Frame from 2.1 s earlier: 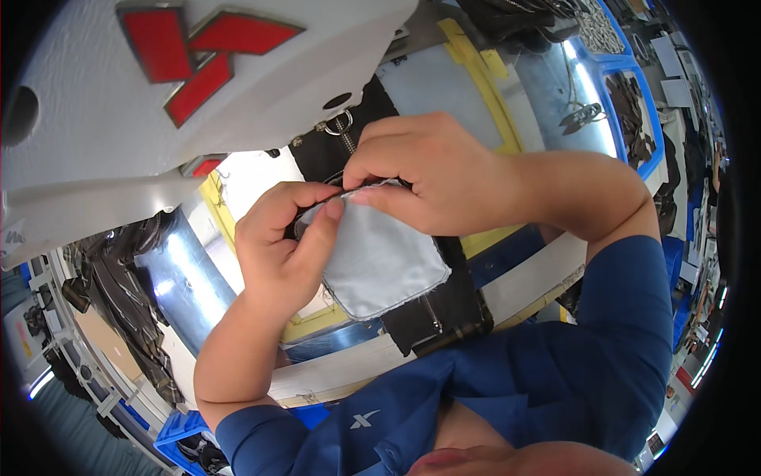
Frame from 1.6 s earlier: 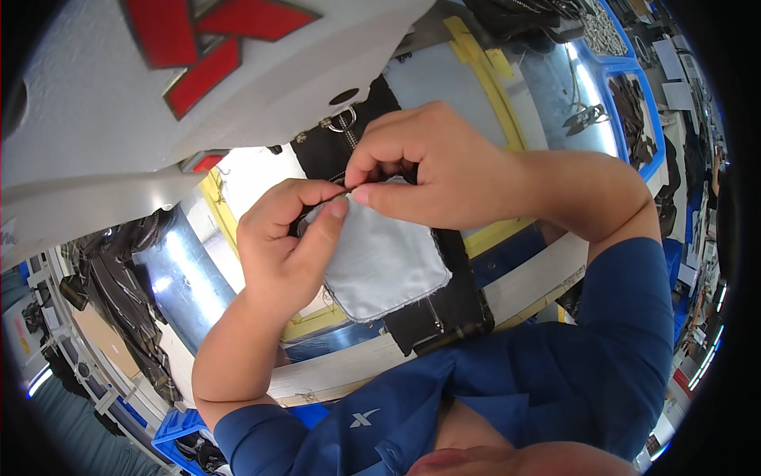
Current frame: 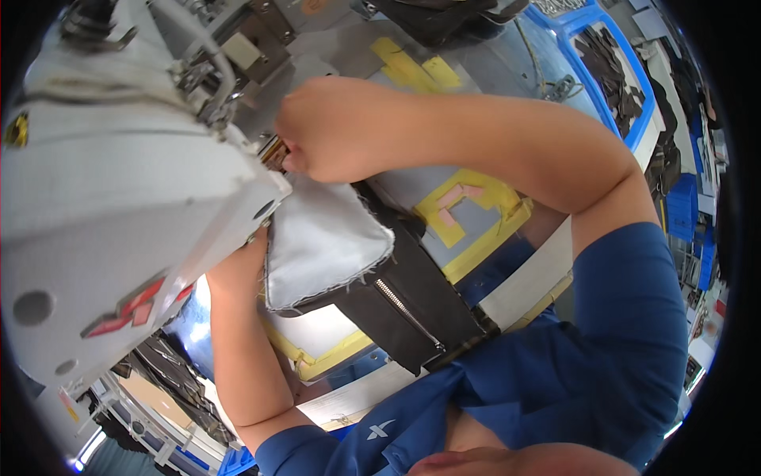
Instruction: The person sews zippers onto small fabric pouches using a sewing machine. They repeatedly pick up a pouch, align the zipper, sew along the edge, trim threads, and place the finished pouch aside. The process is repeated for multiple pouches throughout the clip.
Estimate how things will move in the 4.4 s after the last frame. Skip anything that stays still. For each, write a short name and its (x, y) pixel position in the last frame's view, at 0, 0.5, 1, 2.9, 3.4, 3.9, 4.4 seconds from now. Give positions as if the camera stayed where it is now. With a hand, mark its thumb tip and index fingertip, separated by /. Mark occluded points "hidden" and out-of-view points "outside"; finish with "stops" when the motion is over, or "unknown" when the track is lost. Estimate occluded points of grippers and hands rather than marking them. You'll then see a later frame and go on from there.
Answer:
black and plaid zippered fabric panel with small pouch: (354, 262) (349, 269) (357, 262) (364, 245) (371, 252) stops
left hand: (261, 201)/(244, 192) (249, 195)/(239, 180) (267, 199)/(248, 185) (286, 284)/(254, 241) (376, 292)/(329, 221) (371, 294)/(328, 225) (366, 296)/(326, 228)
right hand: (297, 166)/(314, 150) (291, 165)/(302, 145) (305, 157)/(317, 145) (311, 154)/(328, 141) (319, 150)/(332, 136) (313, 147)/(322, 137) (319, 150)/(334, 140)

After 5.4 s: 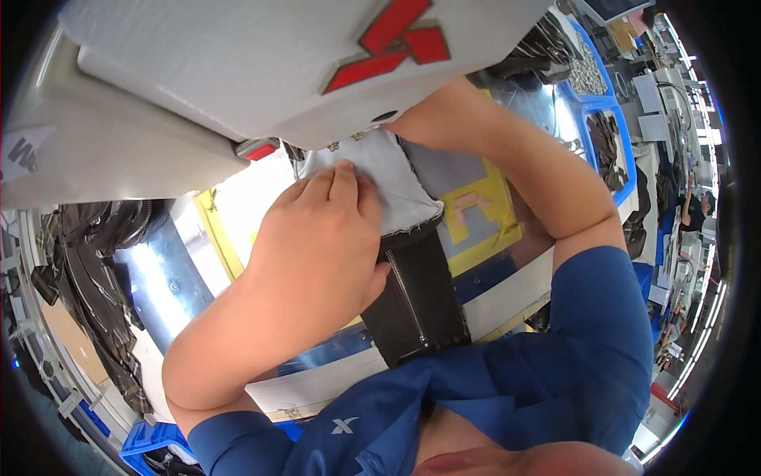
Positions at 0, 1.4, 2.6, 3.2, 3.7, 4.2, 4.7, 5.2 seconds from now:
black and plaid zippered fabric panel with small pouch: (396, 232) (366, 264) (287, 422) (275, 467) (384, 313) (398, 313) (384, 318) (328, 358)
left hand: (365, 264)/(359, 188) (85, 291)/(92, 265) unknown
right hand: (379, 107)/(374, 98) (438, 271)/(440, 229) (441, 404)/(400, 363) (434, 328)/(452, 300) (453, 164)/(461, 123) (451, 116)/(462, 104) (430, 286)/(406, 249) (445, 399)/(437, 359)

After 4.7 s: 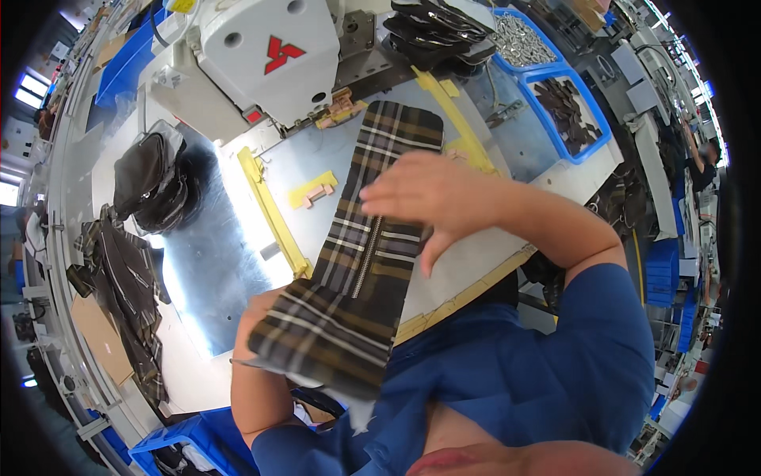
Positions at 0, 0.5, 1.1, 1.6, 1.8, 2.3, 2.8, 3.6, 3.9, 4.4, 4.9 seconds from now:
black and plaid zippered fabric panel with small pouch: (363, 250) (285, 190) (369, 200) (384, 163) (388, 167) (381, 177) (380, 170) (380, 177) (371, 182) (369, 192) (349, 198)
left hand: (315, 329)/(322, 311) (164, 122)/(160, 81) (333, 144)/(319, 114) (367, 183)/(356, 158) (372, 212)/(365, 189) (368, 224)/(358, 199) (365, 221)/(377, 214) (363, 235)/(388, 227) (354, 238)/(380, 238) (334, 225)/(351, 215) (365, 250)/(378, 259)
right hand: (408, 234)/(376, 197) (418, 309)/(416, 288) (346, 126)/(339, 119) (390, 164)/(367, 138) (400, 198)/(373, 139) (398, 202)/(364, 158) (385, 190)/(365, 162) (389, 198)/(361, 156) (370, 203)/(345, 161) (406, 195)/(371, 143) (404, 198)/(398, 195)

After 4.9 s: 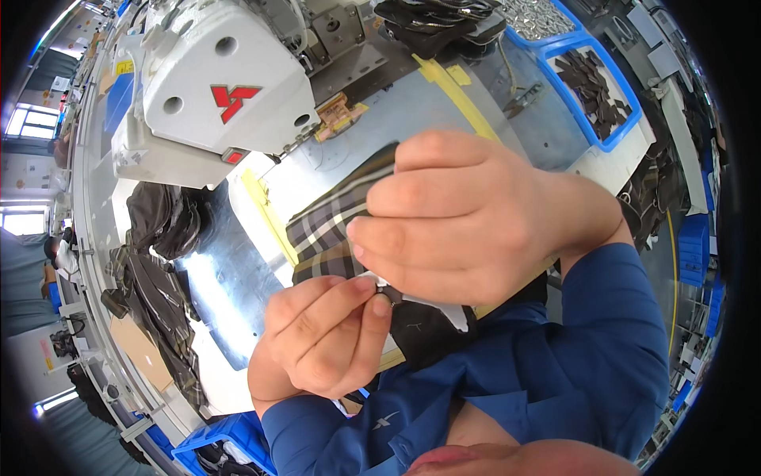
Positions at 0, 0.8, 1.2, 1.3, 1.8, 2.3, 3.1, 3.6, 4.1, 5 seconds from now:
black and plaid zippered fabric panel with small pouch: (339, 244) (361, 248) (354, 288) (361, 275) (360, 276) (363, 262) (370, 276) (371, 249) (391, 271) (411, 222)
left hand: (365, 289)/(376, 301) (362, 291)/(366, 289) (347, 347)/(301, 311) (347, 339)/(314, 305) (339, 305)/(337, 292) (356, 296)/(350, 297) (364, 283)/(358, 274) (381, 268)/(371, 248) (359, 210)/(349, 199) (392, 208)/(350, 146)
right hand: (396, 242)/(387, 244) (397, 271)/(389, 252) (407, 289)/(397, 272) (409, 289)/(399, 275) (405, 300)/(395, 283) (406, 296)/(396, 281) (397, 260)/(386, 265) (407, 279)/(392, 265) (376, 214)/(374, 191) (367, 135)/(391, 121)

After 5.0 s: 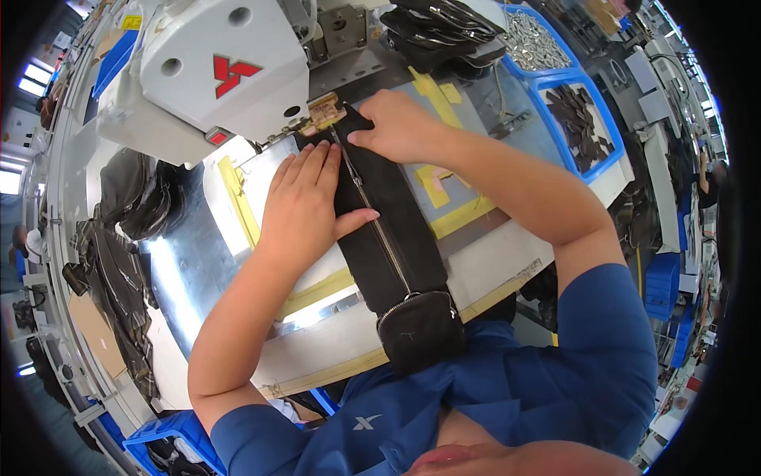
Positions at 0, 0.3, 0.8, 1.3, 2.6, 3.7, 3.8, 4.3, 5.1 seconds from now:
black and plaid zippered fabric panel with small pouch: (383, 232) (380, 228) (374, 217) (376, 217) (374, 219) (369, 228) (371, 232) (376, 233) (380, 221)
small dark fabric tab: hidden hidden hidden hidden hidden hidden hidden (548, 100) (340, 127)
left hand: (365, 216)/(332, 148) (366, 221)/(333, 144) (366, 228)/(338, 151) (366, 227)/(337, 150) (362, 233)/(333, 148) (357, 232)/(332, 156) (354, 231)/(328, 154) (359, 222)/(336, 151) (376, 221)/(362, 172)
right hand: (350, 140)/(375, 130) (351, 142)/(366, 124) (362, 200)/(351, 158) (363, 205)/(348, 157) (360, 199)/(353, 163) (359, 202)/(346, 160) (358, 201)/(349, 161) (549, 98)/(553, 92) (359, 139)/(355, 131)

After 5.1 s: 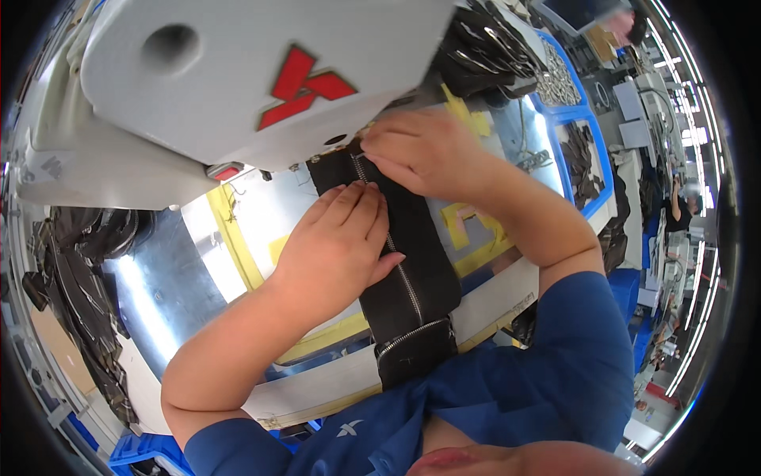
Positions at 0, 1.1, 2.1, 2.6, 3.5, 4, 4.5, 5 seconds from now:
black and plaid zippered fabric panel with small pouch: (398, 259) (398, 257) (376, 267) (373, 271) (373, 270) (381, 259) (384, 256) (395, 258)
small dark fabric tab: (360, 143) (343, 163) (329, 165) hidden hidden hidden hidden (354, 163)
left hand: (389, 256)/(381, 201) (377, 240)/(355, 180) (367, 235)/(327, 185) (364, 237)/(320, 187) (357, 241)/(321, 183) (362, 236)/(336, 178) (366, 237)/(344, 176) (381, 249)/(365, 197)
right hand: (380, 160)/(378, 151) (376, 182)/(362, 166) (366, 184)/(350, 172) (361, 190)/(340, 174) (357, 198)/(337, 172) (419, 173)/(411, 155) (541, 96)/(541, 95) (541, 96)/(545, 94)

